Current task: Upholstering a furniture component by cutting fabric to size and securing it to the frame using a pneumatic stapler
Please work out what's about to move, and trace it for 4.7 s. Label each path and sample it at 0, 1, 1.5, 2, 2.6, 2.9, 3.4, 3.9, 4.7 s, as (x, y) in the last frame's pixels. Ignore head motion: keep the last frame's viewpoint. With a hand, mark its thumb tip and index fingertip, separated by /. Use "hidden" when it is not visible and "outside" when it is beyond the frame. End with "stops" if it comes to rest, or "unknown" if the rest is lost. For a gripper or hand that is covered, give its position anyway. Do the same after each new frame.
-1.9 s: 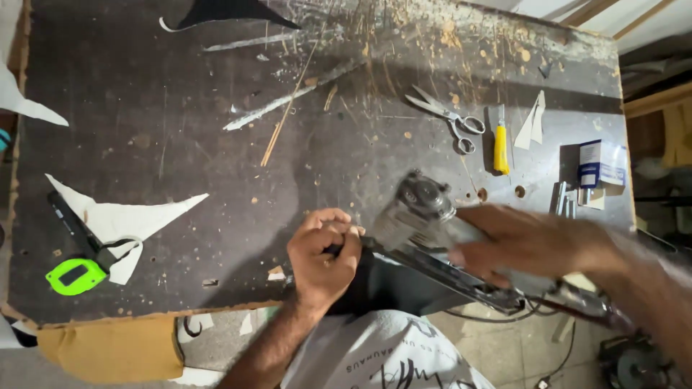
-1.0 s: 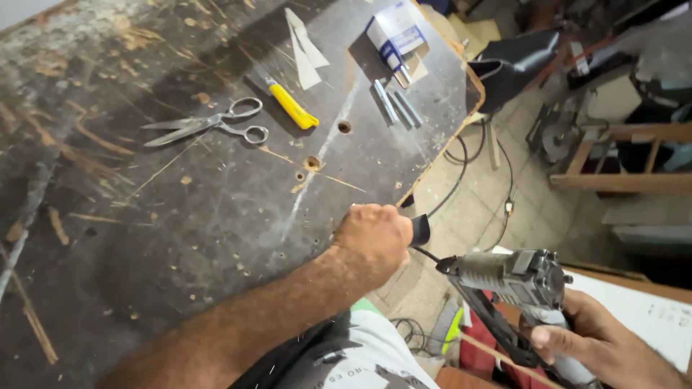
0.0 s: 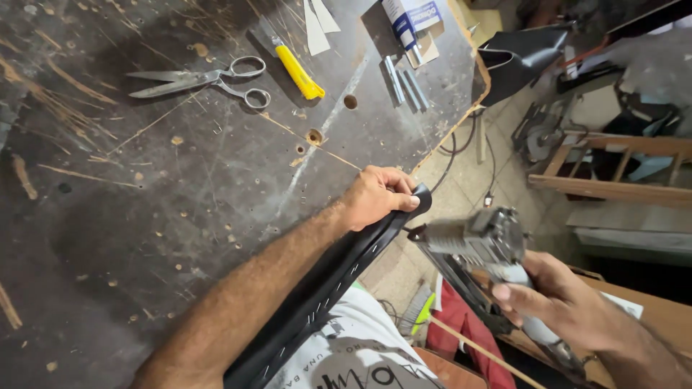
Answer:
gray pneumatic stapler: (495, 265) (399, 156) (368, 148) stops
black vinyl-covered chair panel: (319, 292) (374, 232) (298, 270) (273, 274) (238, 254) (249, 274) (244, 254) stops
large metal scissors: (212, 78) (212, 78) (212, 78) (212, 78) (212, 78) (212, 78) (246, 89) (379, 294) (339, 345)
left hand: (419, 204)/(409, 203) (373, 271)/(351, 210) (296, 271)/(251, 255) (258, 261)/(213, 234) (272, 325)/(219, 345) (263, 343)/(221, 375) (273, 348)/(270, 346) (281, 369)/(298, 366) (279, 377)/(300, 371)
right hand: (494, 288)/(502, 300) (411, 176)/(413, 140) (383, 200)/(372, 192) (365, 267)/(366, 253) (334, 230)/(341, 220) (283, 101)/(285, 81) (297, 93)/(292, 94) (394, 260)/(407, 260) (370, 329)/(361, 322)

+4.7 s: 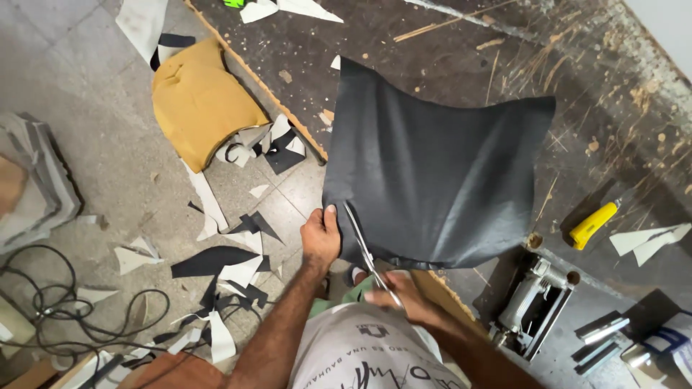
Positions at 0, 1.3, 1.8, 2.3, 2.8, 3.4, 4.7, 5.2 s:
black vinyl-covered chair panel: (432, 175) (442, 175) (446, 152) (446, 152) (437, 157) (444, 169) (437, 153) (483, 79)
large metal scissors: (369, 259) (344, 158) (337, 121) (327, 102) (324, 91) (330, 89) outside outside
narrow black vinyl strip: hidden (304, 205) (275, 173) (247, 143) (289, 112) (319, 117) hidden hidden
left hand: (330, 207)/(327, 228) (289, 209)/(280, 230) unknown
right hand: (367, 298)/(366, 290) (326, 173)/(330, 181) (315, 143)/(318, 148) (314, 136)/(315, 167) (312, 135)/(306, 157) (309, 127)/(316, 142) (416, 82)/(467, 56) (533, 164)/(546, 150)

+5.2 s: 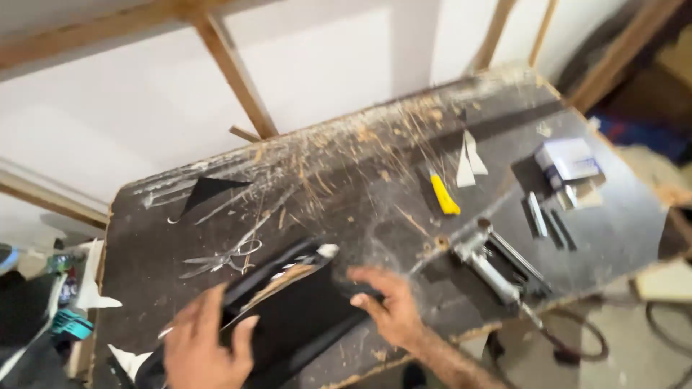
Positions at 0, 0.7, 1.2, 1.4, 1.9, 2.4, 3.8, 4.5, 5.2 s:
gray pneumatic stapler: (495, 265) (495, 265) (495, 265) (495, 265) (495, 265) (494, 265) (453, 278) stops
black vinyl-covered chair panel: (276, 319) (264, 367) (264, 369) (263, 367) (267, 369) (271, 363) (268, 345) (284, 336) (256, 329)
left hand: (250, 317)/(218, 286) (338, 322)/(325, 325) (335, 306)/(325, 312) (327, 300)/(319, 313) (337, 308)/(322, 324) (335, 292)/(320, 314) (338, 309)/(347, 295) (341, 305)/(342, 293) (329, 281)/(330, 248)
right hand: (353, 297)/(351, 276) (361, 303)/(366, 290) (356, 296)/(353, 288) (354, 293)/(355, 284) (355, 293)/(355, 290) (456, 274)/(479, 239) (357, 287)/(364, 280) (359, 287)/(372, 285) (338, 261)/(346, 262)

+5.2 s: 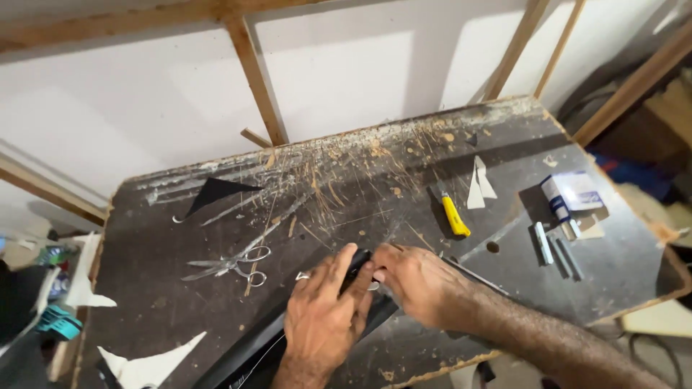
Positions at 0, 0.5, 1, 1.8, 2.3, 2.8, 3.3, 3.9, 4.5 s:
gray pneumatic stapler: (478, 281) (478, 281) (478, 281) (458, 289) (495, 296) (455, 279) (443, 271) (495, 273) (370, 369)
black vinyl-covered chair panel: (281, 337) (286, 338) (279, 346) (273, 352) (263, 345) (257, 345) (257, 349) (258, 340) (260, 360)
left hand: (368, 293)/(372, 260) (372, 283)/(367, 275) (353, 280)/(347, 247) (372, 280)/(366, 283) (369, 272)/(355, 280) (348, 278)/(350, 282) (366, 283)/(353, 278) (346, 264)/(339, 256) (345, 279)/(317, 243)
right hand: (377, 273)/(384, 275) (380, 279)/(375, 273) (367, 274)/(382, 254) (437, 314)/(450, 277) (505, 324)/(499, 316) (461, 308)/(482, 331) (459, 307)/(482, 332) (505, 304)/(524, 277) (333, 306)/(327, 259)

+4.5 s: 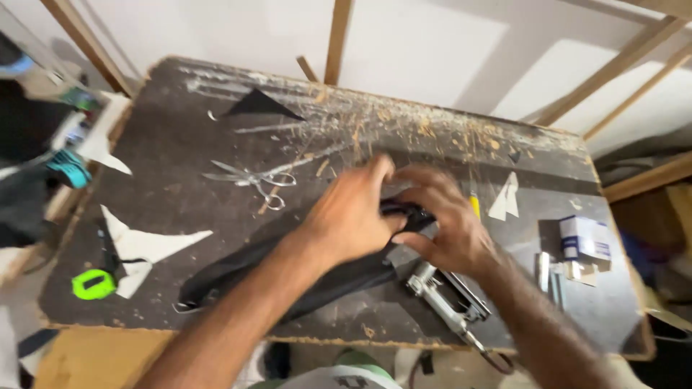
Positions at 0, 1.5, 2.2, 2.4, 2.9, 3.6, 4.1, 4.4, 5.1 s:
gray pneumatic stapler: (446, 294) (446, 294) (444, 290) (445, 294) (468, 290) (449, 303) (430, 324) (439, 296) (399, 328)
black vinyl-covered chair panel: (303, 265) (295, 270) (311, 268) (304, 264) (288, 261) (291, 271) (302, 256) (316, 250) (307, 267)
left hand: (407, 223)/(390, 181) (360, 233)/(341, 251) (364, 238)/(352, 223) (361, 237)/(349, 221) (364, 237)/(353, 233) (340, 262)/(357, 223) (404, 226)/(382, 217) (395, 232)/(396, 222) (279, 288)/(256, 279)
right hand: (396, 241)/(397, 198) (382, 226)/(386, 222) (423, 309)/(445, 276) (438, 310)/(443, 297) (451, 314)/(446, 336) (437, 340)/(433, 347) (431, 360)/(430, 351) (426, 306)/(438, 285) (317, 270)/(317, 254)

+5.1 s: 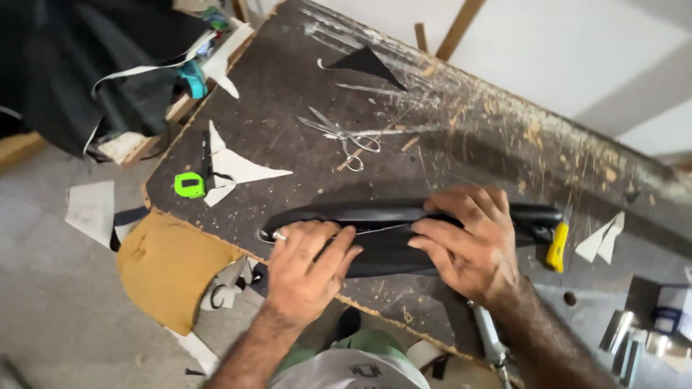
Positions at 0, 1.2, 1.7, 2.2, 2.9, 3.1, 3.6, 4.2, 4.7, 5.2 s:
gray pneumatic stapler: (487, 330) (500, 312) (485, 324) (462, 307) (426, 306) (455, 326) (431, 326) (393, 327) stops
black vinyl-covered chair panel: (400, 236) (396, 216) (380, 218) (377, 224) (370, 217) (366, 218) (346, 217) (337, 229) (339, 226) (328, 226)
left hand: (362, 246)/(349, 230) (377, 215)/(353, 210) (368, 213)/(359, 199) (372, 226)/(365, 215) (342, 234)/(361, 204) (340, 215)/(356, 196) (301, 181)/(324, 173) (283, 248)/(266, 237) (280, 251)/(277, 254) (279, 246)/(271, 241)
right hand: (415, 242)/(416, 227) (473, 306)/(517, 298) (476, 348)/(472, 348) (447, 332)/(452, 323) (412, 332)/(412, 332) (448, 355)/(456, 338) (336, 252)/(331, 236) (308, 222)/(318, 214) (306, 222)/(316, 218) (302, 221)/(312, 220)

